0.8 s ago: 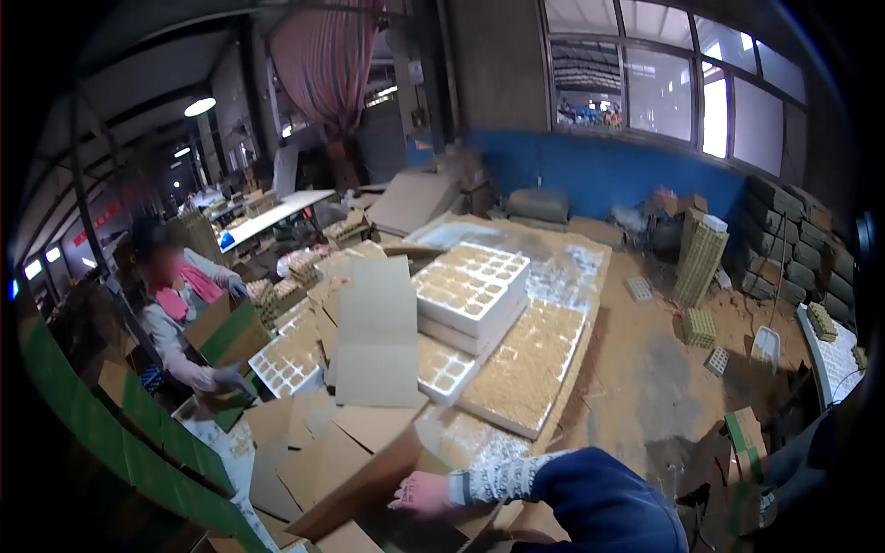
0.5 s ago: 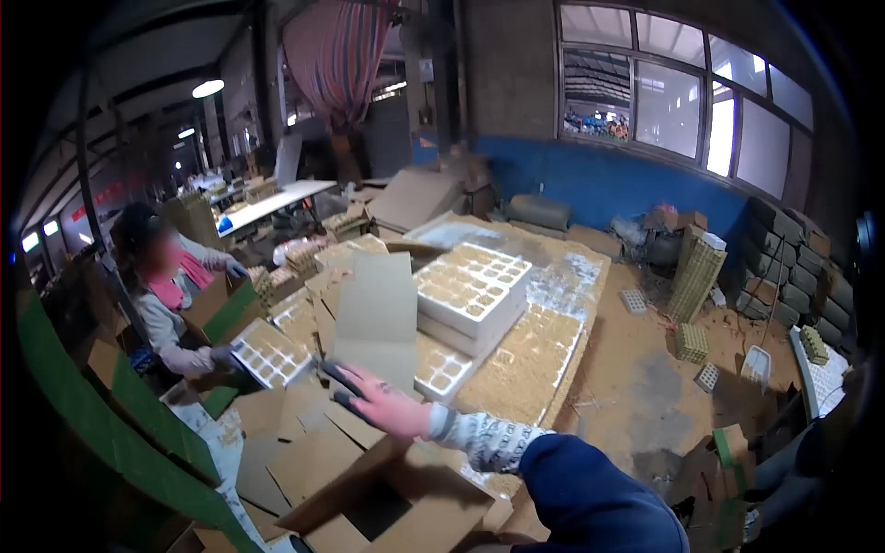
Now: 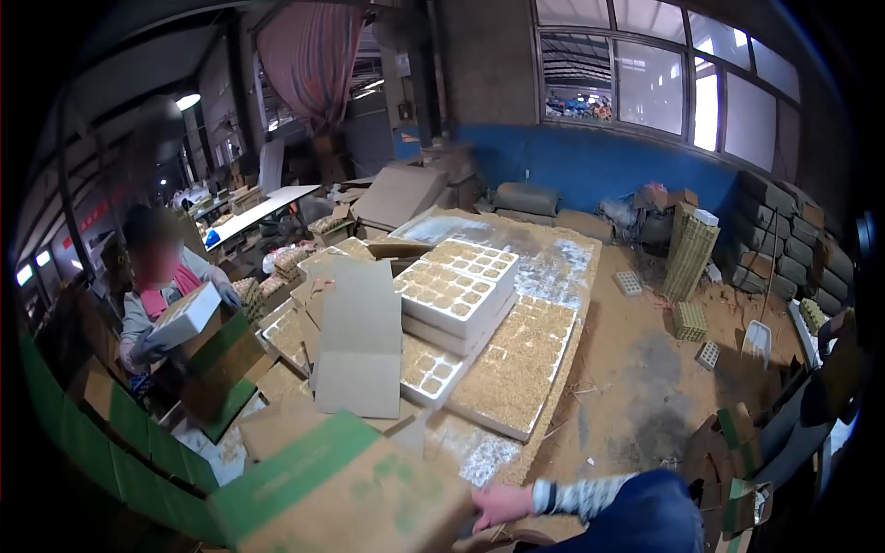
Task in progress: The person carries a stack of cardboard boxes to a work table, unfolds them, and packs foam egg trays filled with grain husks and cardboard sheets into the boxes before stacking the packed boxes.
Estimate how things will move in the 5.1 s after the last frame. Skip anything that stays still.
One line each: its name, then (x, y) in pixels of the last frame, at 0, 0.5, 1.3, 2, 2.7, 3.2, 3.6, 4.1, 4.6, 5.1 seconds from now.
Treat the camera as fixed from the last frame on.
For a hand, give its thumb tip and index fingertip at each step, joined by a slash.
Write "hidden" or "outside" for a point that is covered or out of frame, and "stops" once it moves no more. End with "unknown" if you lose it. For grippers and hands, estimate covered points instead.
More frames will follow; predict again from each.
green and brown cardboard box: (387, 526) (390, 537) (396, 543) (398, 547) (402, 521) (400, 527) (397, 532) (395, 539) (411, 532) (411, 539)
foam tray covered in husks: (517, 366) (520, 355) (429, 408) (361, 528) (406, 527) (399, 535) (399, 535) (399, 535) (399, 535) hidden
foam tray with husk-filled cells: (423, 368) (423, 368) (423, 368) (423, 368) (423, 368) (423, 368) (416, 372) (402, 381) (338, 458) outside

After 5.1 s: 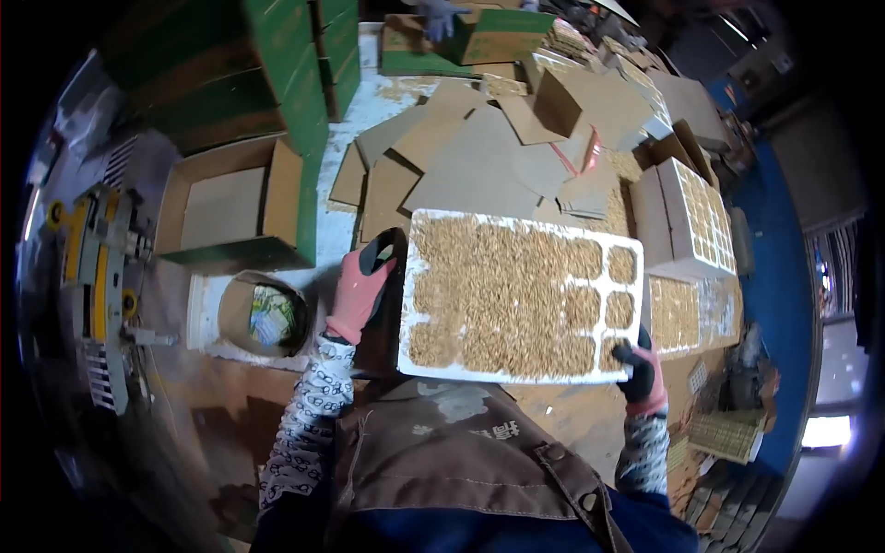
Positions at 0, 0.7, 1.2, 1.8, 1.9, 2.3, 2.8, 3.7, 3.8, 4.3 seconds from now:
green and brown cardboard box: (484, 325) (451, 312) (451, 312) (451, 312) (451, 312) (451, 312) (466, 317) (454, 312) (458, 309) (349, 169)
foam tray with husk-filled cells: (520, 297) (413, 308) (408, 317) (408, 317) (408, 317) (408, 317) (408, 317) hidden hidden hidden
creased grey cardboard sheet: (477, 166) (477, 166) (473, 169) (490, 153) (492, 152) (494, 241) (473, 324) (466, 309) stops
small printed paper label: hidden hidden hidden (230, 320) (241, 300) hidden hidden hidden hidden hidden
left hand: (395, 261)/(395, 239) (299, 290)/(290, 275) (258, 314)/(253, 307) (239, 318)/(232, 312) (258, 315)/(248, 303) (383, 327)/(359, 279) (423, 278)/(395, 208) (390, 317)/(385, 280) (364, 313)/(360, 296) (188, 194)/(210, 188)
right hand: (619, 354)/(619, 323) (528, 320)/(533, 291) (477, 238)/(465, 187) (487, 206)/(481, 178) (491, 200)/(485, 179) (519, 344)/(505, 335) (494, 375)/(480, 364) (522, 318)/(523, 306) (529, 315)/(528, 309) (441, 206)/(440, 211)

